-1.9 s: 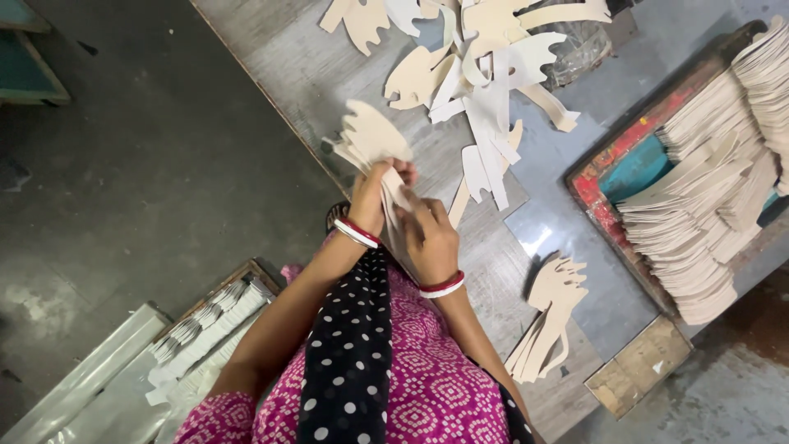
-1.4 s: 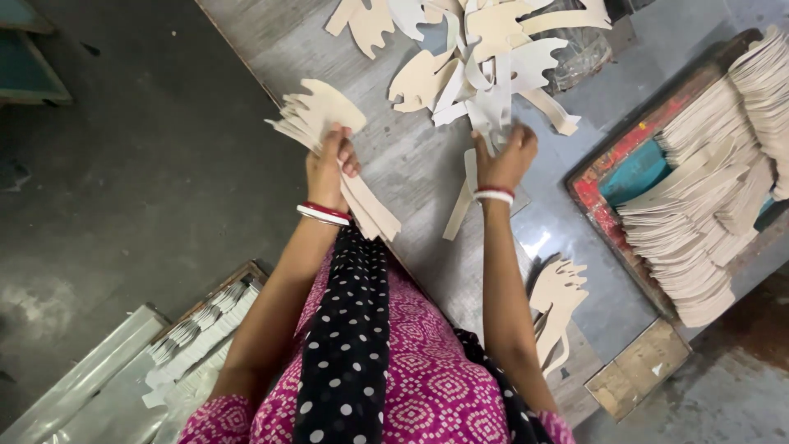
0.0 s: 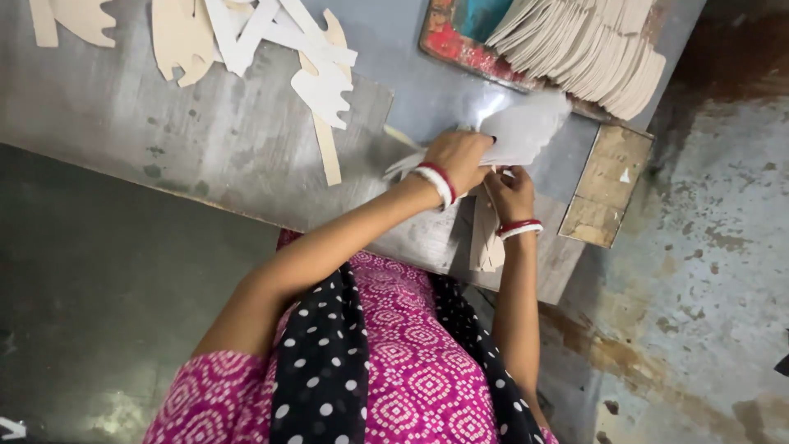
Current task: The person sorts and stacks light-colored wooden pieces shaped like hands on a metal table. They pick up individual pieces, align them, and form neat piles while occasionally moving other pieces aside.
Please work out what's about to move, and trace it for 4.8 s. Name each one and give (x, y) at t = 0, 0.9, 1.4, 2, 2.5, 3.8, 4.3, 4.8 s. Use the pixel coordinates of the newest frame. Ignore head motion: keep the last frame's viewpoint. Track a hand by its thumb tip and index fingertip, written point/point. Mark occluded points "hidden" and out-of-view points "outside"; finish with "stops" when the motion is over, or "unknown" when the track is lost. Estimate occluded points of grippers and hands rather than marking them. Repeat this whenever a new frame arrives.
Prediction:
bunch of cream hand-shaped cutouts: (505, 138) (465, 114) (205, 149) (177, 172) (221, 158) (498, 143) (489, 153) (333, 53)
white-backed hand-shaped cutout: (491, 210) (465, 183) (465, 183) (465, 183) hidden hidden hidden hidden
white-backed hand-shaped cutout: hidden hidden (261, 32) (367, 126) (368, 167) (494, 216) (499, 212) (475, 180)
white-backed hand-shaped cutout: hidden hidden hidden (331, 111) (383, 158) (383, 158) (383, 158) (394, 159)
left hand: (490, 164)/(482, 152) (476, 124)/(458, 113) (209, 130)/(236, 147) (186, 159)/(207, 166) (239, 153)/(260, 156) (482, 168)/(477, 158) (481, 159)/(484, 159) (348, 45)/(373, 61)
right hand: (488, 171)/(496, 167) (507, 243)/(514, 249) (282, 58)/(291, 21) (361, 179)/(364, 164) (406, 190)/(403, 173) (496, 194)/(481, 198) (505, 261)/(505, 270) (403, 196)/(418, 186)

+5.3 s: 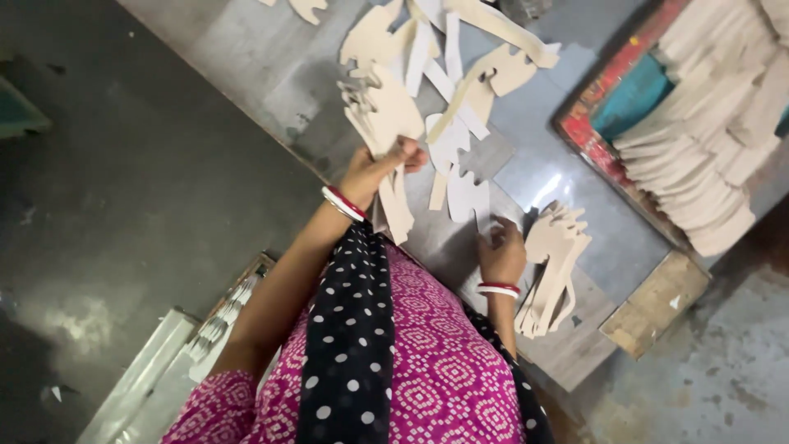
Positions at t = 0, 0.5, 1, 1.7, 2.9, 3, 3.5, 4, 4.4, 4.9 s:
bunch of cream hand-shaped cutouts: (387, 130) (390, 141) (309, 117) (342, 136) (323, 132) (299, 130) (281, 156) (331, 150) (346, 150) (355, 149)
white-backed hand-shaped cutout: (469, 197) (507, 144) hidden hidden hidden hidden hidden hidden hidden hidden
cream hand-shaped cutout: (503, 72) (503, 72) (505, 77) (345, 114) hidden hidden hidden hidden hidden hidden
cream hand-shaped cutout: (374, 39) (374, 39) (374, 39) (374, 39) (319, 114) hidden hidden hidden hidden hidden
cream hand-shaped cutout: hidden hidden outside outside outside outside (489, 29) (466, 118) (492, 114) (350, 137)
left hand: (403, 148)/(412, 144) (408, 156)/(421, 160) (319, 105)/(336, 120) (338, 123)/(372, 128) (338, 119)/(346, 133) (310, 117)/(317, 136) (300, 146)/(303, 149) (350, 144)/(349, 147) (365, 151)/(369, 153) (374, 144)/(384, 147)
right hand: (481, 235)/(499, 219) (487, 187)/(496, 174) (428, 150)/(431, 148) (377, 179)/(396, 175) (389, 181)/(418, 175) (426, 156)/(435, 144) (513, 93)/(522, 94) (455, 168)/(463, 161) (486, 142)/(489, 130) (388, 199)/(372, 177)

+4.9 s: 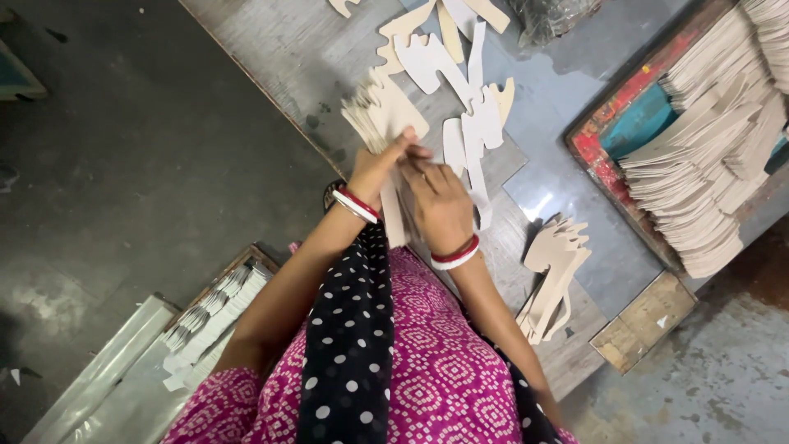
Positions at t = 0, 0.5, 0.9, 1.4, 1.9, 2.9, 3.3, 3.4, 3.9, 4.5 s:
bunch of cream hand-shaped cutouts: (387, 133) (340, 107) (373, 117) (394, 130) (373, 136) (322, 106) (361, 124) (371, 120) (398, 134) (373, 130)
white-backed hand-shaped cutout: (482, 128) (488, 125) (579, 171) (578, 253) (569, 253) (569, 253) hidden hidden hidden hidden
white-backed hand-shaped cutout: (425, 62) (425, 62) (425, 62) (425, 62) (425, 62) (481, 74) (562, 87) (624, 122) (558, 258) (569, 243)
left hand: (409, 130)/(415, 135) (359, 99)/(359, 105) (390, 113)/(390, 118) (414, 126)/(411, 130) (393, 134)/(392, 138) (341, 92)/(337, 98) (380, 117)/(381, 128) (392, 119)/(392, 127) (420, 133)/(416, 141) (396, 124)/(392, 133)
right hand: (419, 186)/(406, 162) (471, 157)/(480, 143) (581, 217)/(580, 209) (576, 261)/(592, 266) (464, 114)/(478, 83) (476, 114)/(492, 82) (569, 149)/(567, 127) (636, 222)/(621, 204) (575, 301)/(579, 296) (562, 261)/(567, 249)

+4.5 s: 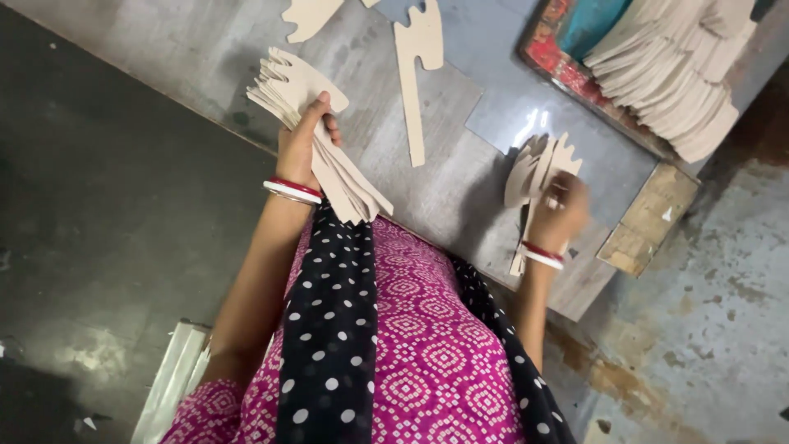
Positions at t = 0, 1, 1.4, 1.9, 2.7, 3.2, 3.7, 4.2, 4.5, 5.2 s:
bunch of cream hand-shaped cutouts: (306, 111) (252, 101) (155, 79) (164, 80) (250, 83) (254, 93) (319, 86) (413, 100) (446, 62) (554, 141)
cream hand-shaped cutout: (418, 39) (187, 23) hidden hidden hidden hidden hidden hidden hidden hidden
cream hand-shaped cutout: (311, 15) (311, 15) (311, 15) (311, 15) (391, 142) (347, 103) (352, 83) (449, 114) (521, 129) (534, 200)
cream hand-shaped cutout: hidden hidden hidden outside (350, 50) stops
left hand: (327, 98)/(327, 108) (244, 88)/(281, 82) (161, 63)/(174, 69) (171, 64)/(184, 74) (263, 72)/(274, 83) (267, 84)/(280, 94) (337, 91)/(351, 99) (442, 127)/(434, 133) (484, 105)/(475, 105) (558, 162)/(549, 150)
right hand: (546, 190)/(547, 177) (311, 141)/(282, 120) outside outside (393, 80)/(397, 73) (376, 86)/(370, 78) (372, 169)/(357, 134) (452, 173)/(452, 149) (520, 197)/(524, 164) (539, 250)/(536, 239)

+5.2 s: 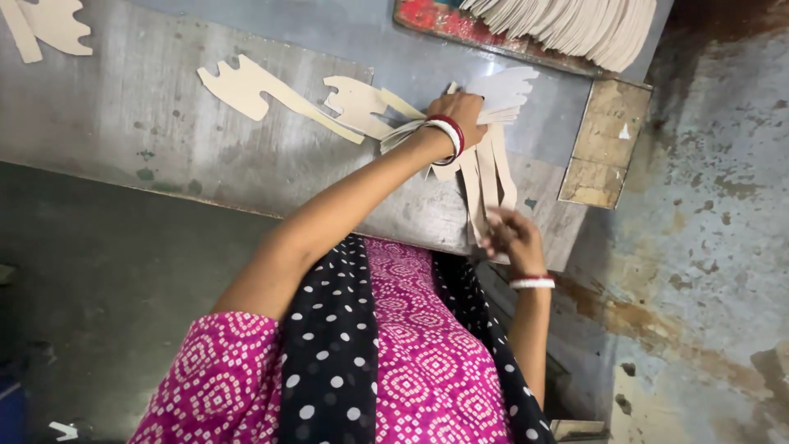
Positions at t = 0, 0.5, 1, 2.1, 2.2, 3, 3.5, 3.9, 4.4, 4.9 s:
bunch of cream hand-shaped cutouts: (475, 109) (383, 32) (149, 166) (195, 139) (195, 144) (194, 145) (151, 137) (219, 148) (139, 164) (0, 179)
cream hand-shaped cutout: (475, 173) (461, 138) hidden hidden hidden hidden hidden hidden hidden hidden
cream hand-shaped cutout: (240, 86) (240, 86) (241, 90) (469, 131) (474, 139) (474, 139) (474, 139) hidden hidden hidden
white-backed hand-shaped cutout: hidden hidden hidden (236, 99) (236, 99) (179, 124) hidden hidden hidden hidden
cream hand-shaped cutout: (357, 104) (357, 104) (357, 104) (357, 104) (357, 104) (357, 104) (362, 109) (251, 109) (163, 136) hidden
left hand: (485, 128)/(474, 118) (396, 49)/(399, 54) (165, 154)/(180, 163) (217, 135)/(224, 142) (217, 140)/(221, 144) (199, 139)/(219, 140) (175, 129)/(177, 128) (242, 148)/(252, 134) (145, 153)/(168, 152) (13, 170)/(29, 170)
right hand: (494, 220)/(489, 210) (467, 151)/(463, 142) (292, 126)/(298, 112) (438, 155)/(456, 141) (348, 153)/(362, 123) (244, 204)/(212, 178) (361, 152)/(372, 130) (261, 151)/(263, 137) (229, 221)/(187, 183) (12, 56)/outside

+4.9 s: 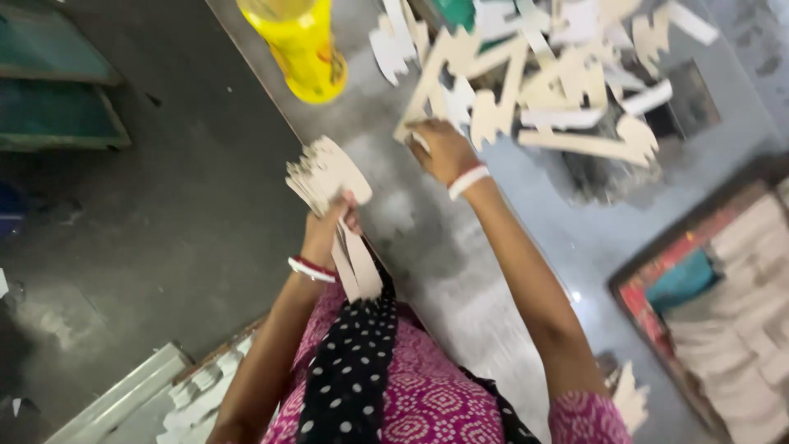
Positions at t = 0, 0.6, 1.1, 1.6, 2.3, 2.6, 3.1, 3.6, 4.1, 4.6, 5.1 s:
bunch of cream hand-shaped cutouts: (333, 195) (318, 182) (323, 184) (337, 185) (411, 236) (447, 273) (463, 286) (447, 284) (444, 284) (391, 234) (414, 264)
cream hand-shaped cutout: (432, 80) (460, 211) (460, 211) (460, 211) (460, 211) (460, 211) (460, 211) (460, 211) (460, 211) (460, 211) (451, 229)
white-backed hand-shaped cutout: (392, 49) (392, 49) (392, 49) (389, 72) (573, 319) (584, 315) (673, 405) outside stops
cream hand-shaped cutout: hidden (394, 32) (394, 32) (393, 41) (558, 315) (558, 315) (558, 315) (558, 315) (514, 255) hidden hidden
white-backed hand-shaped cutout: hidden hidden (509, 238) (523, 258) stops
left hand: (347, 198)/(350, 201) (337, 183)/(339, 193) (345, 188)/(347, 196) (357, 191)/(359, 198) (428, 246)/(427, 245) (463, 281)/(460, 280) (474, 297)/(469, 296) (462, 297)/(457, 292) (461, 288)/(465, 283) (409, 235)/(405, 237) (433, 262)/(435, 250)
right hand: (412, 143)/(410, 127) (425, 94)/(422, 82) (492, 230)/(490, 218) (408, 73)/(419, 51) (574, 294)/(579, 285) (517, 318)/(532, 309) (627, 433)/(647, 421) (561, 385)/(579, 378) (488, 321)/(497, 295) (491, 317)/(495, 303) (467, 299)/(467, 279)

